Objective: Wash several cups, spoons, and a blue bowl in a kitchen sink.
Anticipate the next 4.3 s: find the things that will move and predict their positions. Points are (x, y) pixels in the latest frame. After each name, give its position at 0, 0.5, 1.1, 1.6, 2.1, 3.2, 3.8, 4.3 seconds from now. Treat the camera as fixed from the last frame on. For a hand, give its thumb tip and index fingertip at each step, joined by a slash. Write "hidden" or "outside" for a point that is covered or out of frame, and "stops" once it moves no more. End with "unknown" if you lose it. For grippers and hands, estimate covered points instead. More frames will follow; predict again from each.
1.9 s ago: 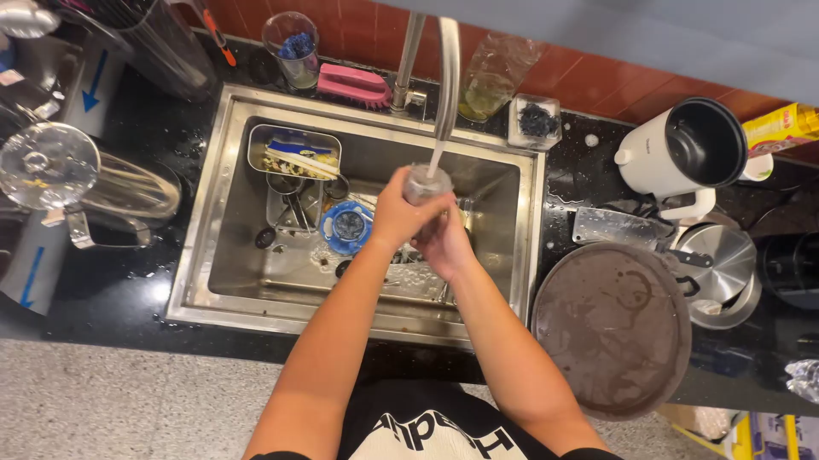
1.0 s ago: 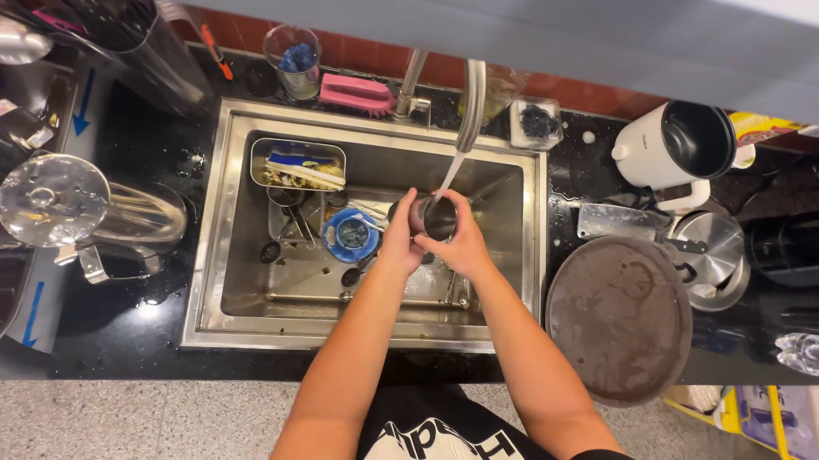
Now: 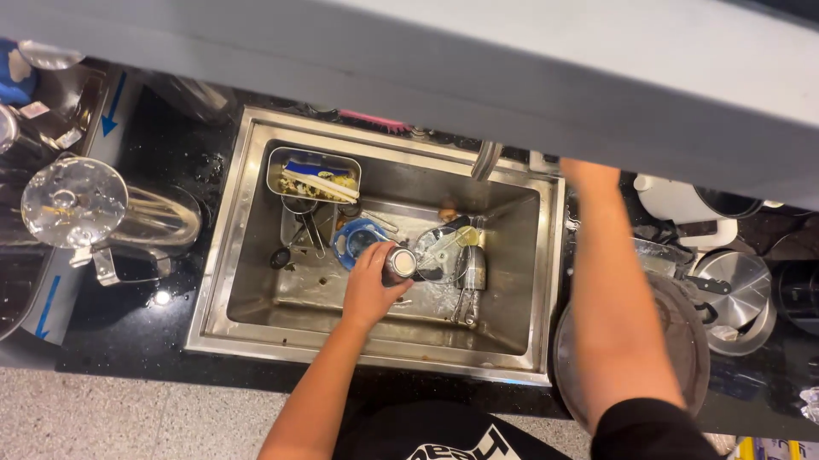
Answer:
large steel shaker cup: (398, 264) (385, 264) (389, 271) (406, 257) (417, 245) (412, 241) (410, 248) (418, 251)
dark scouring pad: (550, 149) (547, 145) (567, 137) (410, 242) (431, 213) (427, 233) (414, 225) (435, 233)
left hand: (410, 283)/(392, 243) (407, 279)/(377, 243) (404, 271)/(379, 252) (384, 226)/(391, 225) (395, 203)/(404, 210) (402, 224)/(410, 217) (400, 237)/(403, 223) (409, 234)/(417, 231)
right hand: (547, 139)/(559, 119) (546, 149)/(548, 118) (558, 133)/(566, 130) (404, 249)/(408, 228) (434, 221)/(423, 209) (422, 251)/(426, 215) (428, 229)/(418, 210) (450, 231)/(436, 220)

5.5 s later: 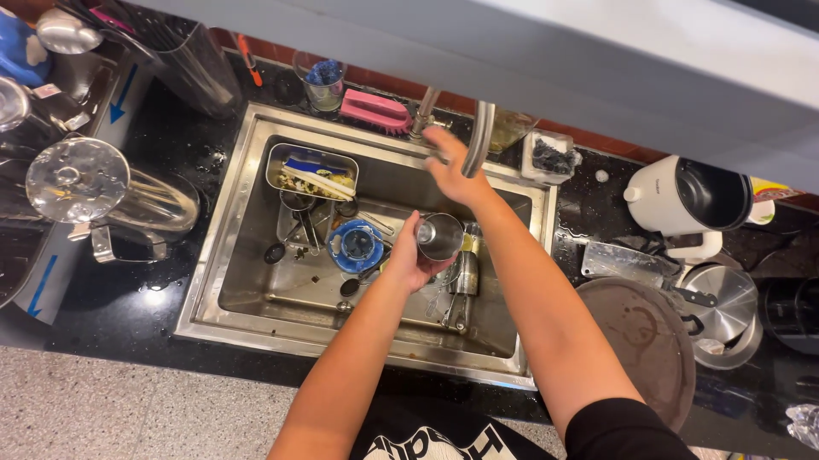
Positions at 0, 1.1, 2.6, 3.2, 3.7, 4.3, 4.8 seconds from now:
large steel shaker cup: (438, 239) (470, 224) (441, 223) (452, 200) (451, 206) (466, 198) (241, 143)
left hand: (415, 213)/(443, 224) (450, 190)/(468, 197) (452, 190)/(443, 195) (477, 215)/(450, 173) (461, 247)/(431, 196) (471, 236)/(437, 182) (275, 209)/(205, 116)
right hand: (431, 159)/(427, 130) (487, 210)/(466, 214) (461, 214)/(455, 189) (488, 205)/(452, 193) (429, 226)/(457, 179) (448, 203)/(476, 166) (393, 201)/(385, 194)

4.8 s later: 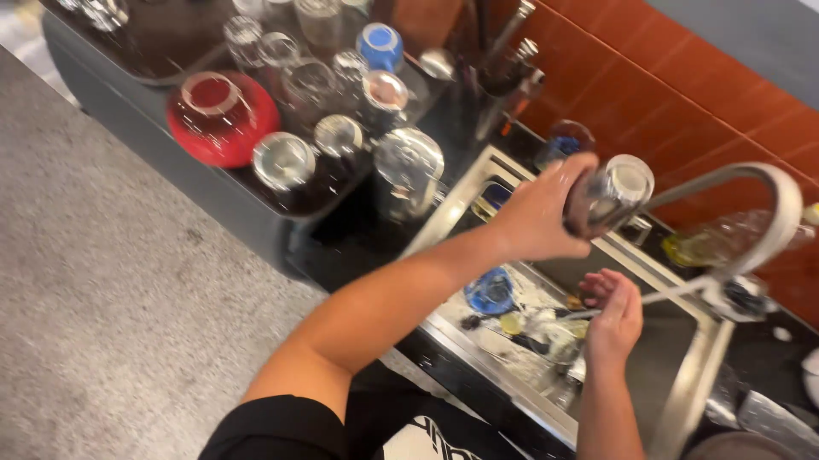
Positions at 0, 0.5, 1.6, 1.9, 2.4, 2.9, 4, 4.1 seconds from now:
large steel shaker cup: (608, 195) outside hidden hidden hidden hidden hidden hidden
small steel shaker cup: (572, 364) (572, 364) (572, 364) (572, 364) (576, 359) (564, 367) (638, 346) (636, 343)
bunch of metal spoons: (542, 401) (542, 401) (542, 401) (542, 401) (547, 391) (532, 382) (619, 317) (617, 310)
left hand: (589, 249)/(597, 167) outside (364, 101)/(343, 78) (522, 297)/(518, 280) (547, 347)/(536, 334) (546, 341)/(535, 332) (592, 365)/(605, 317) (597, 356)/(599, 314)
right hand: (625, 284)/(610, 273) (533, 253)/(522, 253) (558, 360)/(563, 362) (547, 374)/(556, 374) (549, 360)/(569, 367) (540, 365)/(546, 378) (614, 338)/(587, 352) (616, 334)/(583, 343)

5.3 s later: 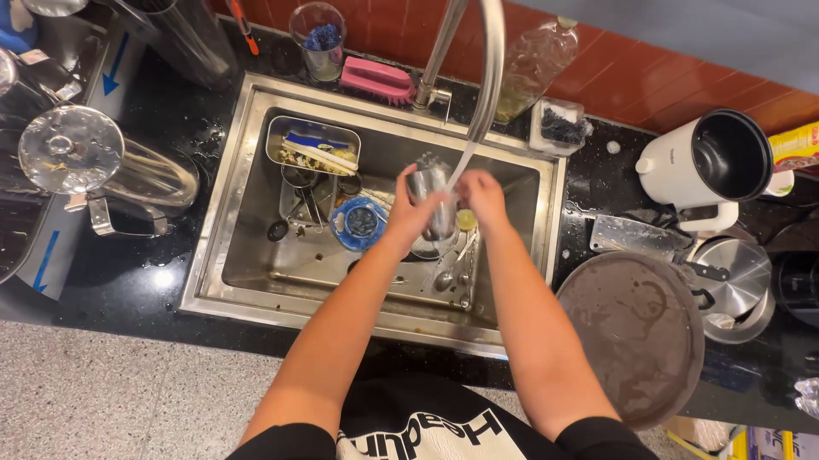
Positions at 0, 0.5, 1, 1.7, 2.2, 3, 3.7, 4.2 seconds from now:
small steel shaker cup: (433, 201) (451, 213) (372, 237) (424, 237) (456, 226) (437, 216) (423, 203) (425, 221)
dark scouring pad: (562, 126) (562, 126) (565, 122) (586, 114) (558, 130) (460, 164) (451, 200) (458, 193)
left hand: (444, 198)/(427, 178) (457, 241)/(440, 185) (377, 233)/(365, 214) (411, 264)/(387, 224) (424, 196)/(424, 205) (418, 174)/(422, 182) (407, 169)/(422, 168) (409, 184)/(439, 187)
right hand: (467, 177)/(463, 177) (479, 101)/(478, 83) (556, 149)/(569, 115) (566, 109)/(580, 119) (565, 121)/(549, 133) (448, 198)/(452, 173) (436, 223)/(453, 197) (465, 213)/(445, 206)

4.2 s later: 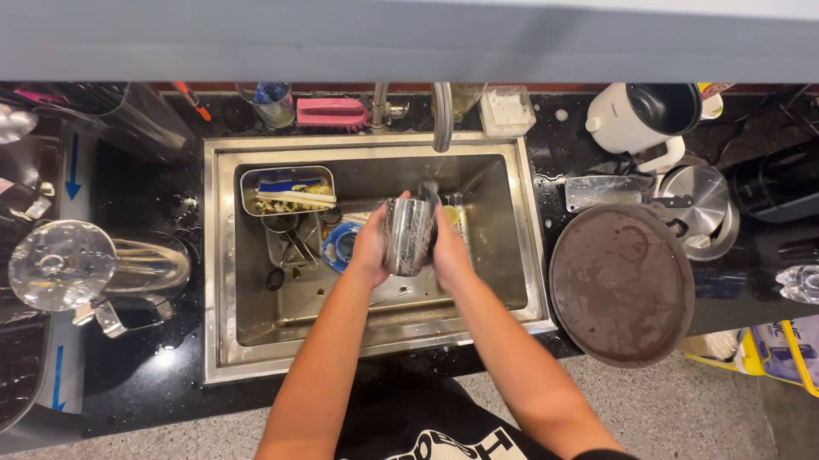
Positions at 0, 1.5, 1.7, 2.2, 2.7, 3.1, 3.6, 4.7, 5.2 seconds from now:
small steel shaker cup: (407, 236) (407, 247) (399, 232) (419, 224) (410, 200) (423, 205) (413, 184) (417, 203) (410, 240)
dark scouring pad: (429, 197) (426, 263) (447, 197) (473, 155) (503, 109) stops
left hand: (381, 201)/(409, 195) (396, 262)/(411, 227) (403, 262)/(391, 214) (431, 243)/(405, 203) (438, 215)/(387, 176) (396, 179)/(427, 190) (424, 186)/(398, 174) (380, 201)/(384, 210) (387, 219)/(401, 233)
right hand: (441, 211)/(420, 210) (424, 277)/(419, 261) (470, 207)/(469, 191) (465, 103)/(470, 88) (409, 162)/(397, 148) (409, 234)/(427, 174) (436, 165)/(418, 147) (408, 233)/(424, 182) (401, 237)/(423, 210)

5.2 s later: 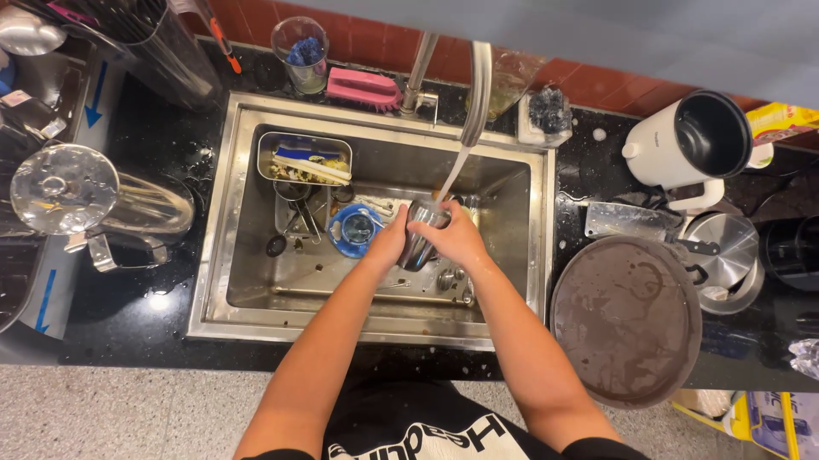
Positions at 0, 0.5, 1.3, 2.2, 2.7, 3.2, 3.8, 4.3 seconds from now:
small steel shaker cup: (421, 234) (432, 218) (431, 229) (444, 199) (425, 201) (426, 220) (440, 209) (428, 206)
left hand: (402, 208)/(413, 225) (403, 209)/(418, 218) (406, 210)/(421, 226) (408, 198)/(427, 203) (397, 198)/(419, 209) (407, 209)/(426, 238) (427, 230)/(417, 196) (432, 237)/(406, 195)
right hand: (414, 228)/(440, 206) (422, 239)/(442, 192) (434, 226)/(445, 207) (421, 216)/(451, 175) (410, 221)/(434, 180) (435, 203)/(438, 200) (446, 205)/(446, 196) (416, 226)/(435, 182)

